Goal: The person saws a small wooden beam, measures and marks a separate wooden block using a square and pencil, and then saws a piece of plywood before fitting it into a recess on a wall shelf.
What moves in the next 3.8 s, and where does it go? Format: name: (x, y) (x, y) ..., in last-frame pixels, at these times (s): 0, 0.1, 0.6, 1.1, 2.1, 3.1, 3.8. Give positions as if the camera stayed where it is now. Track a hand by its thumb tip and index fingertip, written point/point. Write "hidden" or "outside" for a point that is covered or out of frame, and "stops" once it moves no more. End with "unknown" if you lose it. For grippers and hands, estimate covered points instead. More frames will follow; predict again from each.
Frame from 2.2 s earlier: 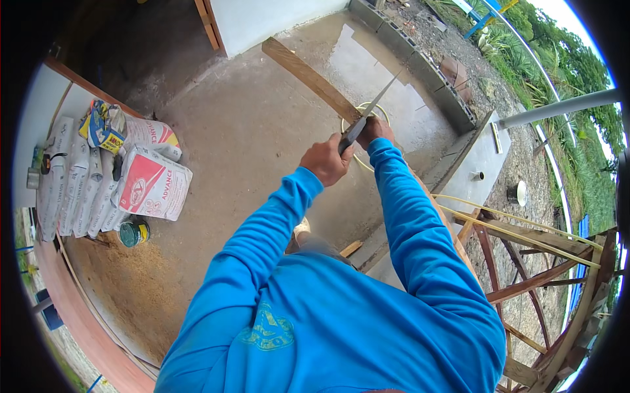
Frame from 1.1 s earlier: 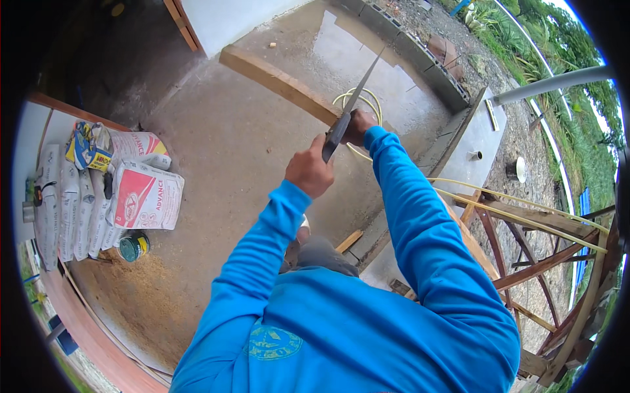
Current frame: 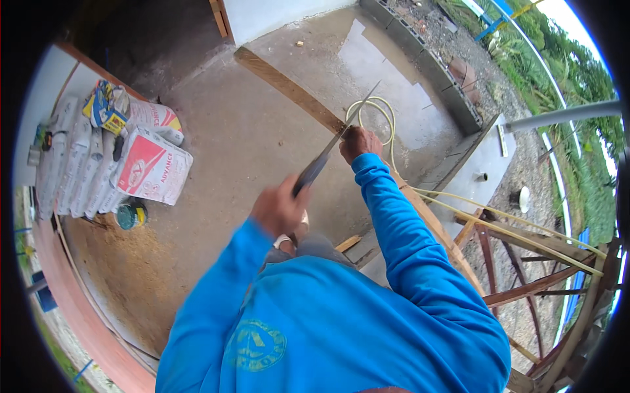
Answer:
hand saw with black handle: (335, 140) (353, 118) (353, 119) (356, 121) (367, 123) (337, 178) (345, 159)
short wooden block: (289, 88) (291, 85) (292, 84) (294, 86) (313, 80) (316, 78) (281, 84)
long wooden beam: (428, 216) (427, 210) (416, 200) (425, 210) hidden (382, 160) hidden
left hand: (307, 185)/(302, 183) (328, 159)/(320, 158) (335, 158)/(326, 158) (336, 159)/(326, 157) (344, 165)/(335, 155) (316, 219)/(313, 203) (339, 163)/(333, 160)
right hand: (349, 139)/(352, 134) (349, 135)/(351, 130) (354, 135)/(354, 130) (356, 135)/(356, 130) (367, 140)/(373, 134) (333, 99)/(331, 79) (310, 101)/(311, 87)

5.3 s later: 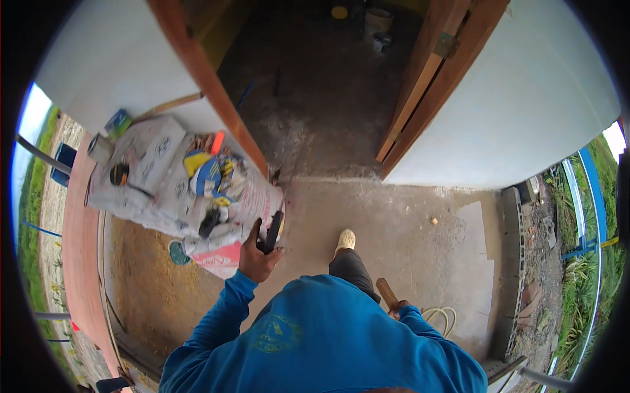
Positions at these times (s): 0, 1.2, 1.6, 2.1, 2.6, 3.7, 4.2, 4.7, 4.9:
hand saw with black handle: (273, 228) outside outside outside outside (493, 30) (500, 21) stops
short wooden block: (389, 297) (384, 127) (388, 75) (401, 53) (421, 64) (463, 89) (496, 115) (502, 125) (508, 128)
left hand: (280, 248)/(257, 218) (314, 32)/(309, 25) (329, 22)/(321, 25) (369, 1)/(368, 5) (433, 15)/(438, 11) (460, 36)/(471, 40) (455, 44)/(459, 40) (463, 80)/(462, 82) (473, 79)/(469, 83)
right hand: (388, 312)/(394, 309) (380, 133)/(383, 139) (383, 75)/(389, 85) (402, 52)/(398, 58) (423, 61)/(415, 68) (463, 84)/(459, 89) (503, 113)/(497, 119) (509, 121)/(505, 128) (515, 122)/(512, 130)

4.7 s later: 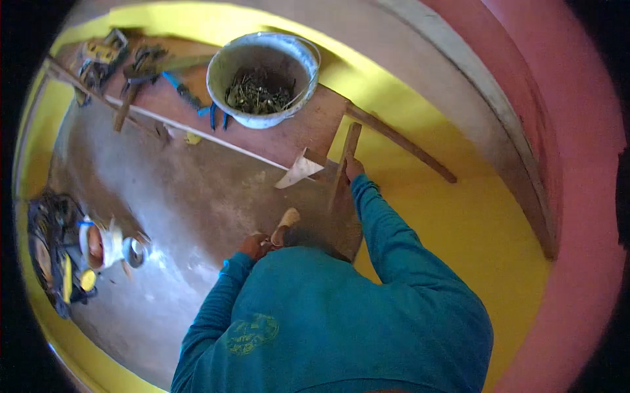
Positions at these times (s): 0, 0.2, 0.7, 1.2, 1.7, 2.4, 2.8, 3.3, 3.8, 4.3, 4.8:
short wooden block: (345, 167) (355, 160) (341, 153) (340, 159) (339, 157) (341, 150) stops
left hand: (270, 243)/(267, 235) (283, 237)/(279, 232) (323, 192)/(316, 192) (334, 188)/(329, 185) (331, 185)/(327, 182) stops
right hand: (349, 152)/(347, 157) (357, 142)/(356, 146) (342, 127)/(333, 135) (345, 123)/(336, 130) (346, 115)/(338, 122) (355, 98)/(343, 100) (359, 102)/(349, 104) (362, 99)/(355, 101) (361, 101)/(354, 104) (354, 102)/(352, 103) (361, 102)/(350, 103)

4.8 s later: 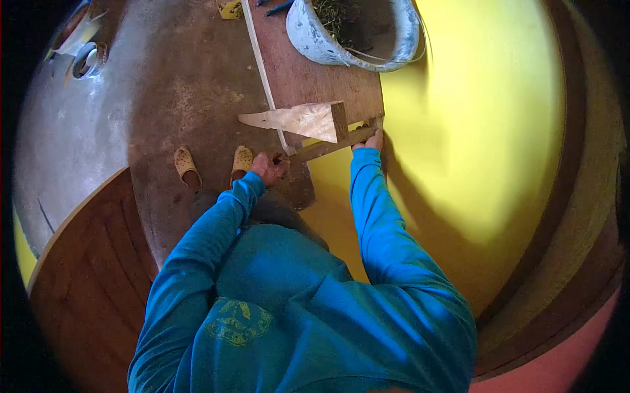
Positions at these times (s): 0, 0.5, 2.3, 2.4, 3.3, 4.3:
short wooden block: (327, 147) (327, 145) (318, 137) stops
right hand: (380, 124)/(371, 116) (379, 122)/(372, 116) (310, 132)/(293, 129) stops

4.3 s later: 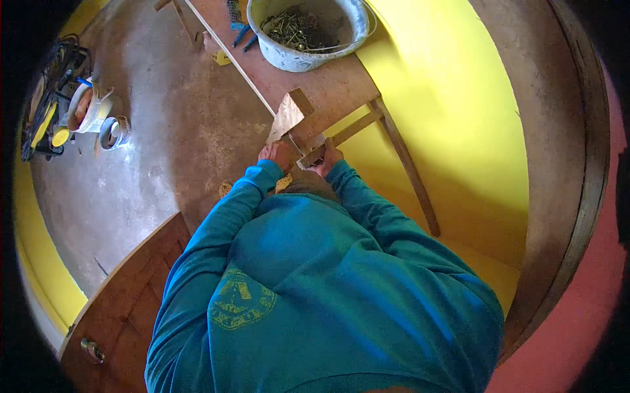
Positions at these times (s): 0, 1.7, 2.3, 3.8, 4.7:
hand saw with black handle: hidden outside outside outside (130, 280)
short wooden block: (341, 137) hidden (74, 71) hidden hidden
right hand: (327, 135)/(317, 137) (221, 125)/(236, 124) (73, 85)/(77, 94) unknown

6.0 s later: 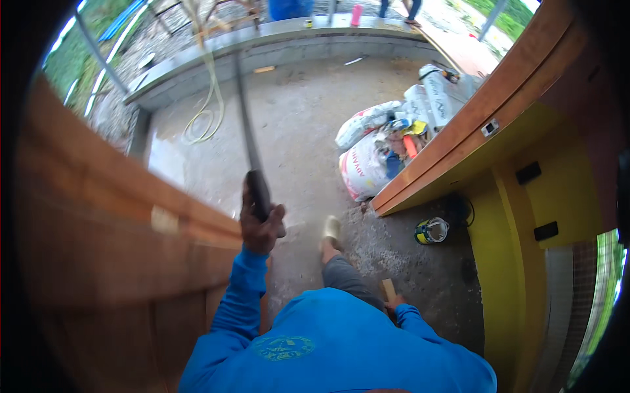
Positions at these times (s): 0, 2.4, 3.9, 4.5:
hand saw with black handle: (251, 152) (270, 23) (498, 109) (494, 105)
short wooden block: (390, 293) (324, 44) (292, 73) (301, 96)
left hand: (279, 206)/(258, 179) (275, 43)/(267, 43) (481, 117)/(493, 119) (474, 114)/(487, 118)
right hand: (379, 301)/(396, 293) (321, 47)/(327, 47) (298, 71)/(289, 74) (309, 93)/(295, 98)

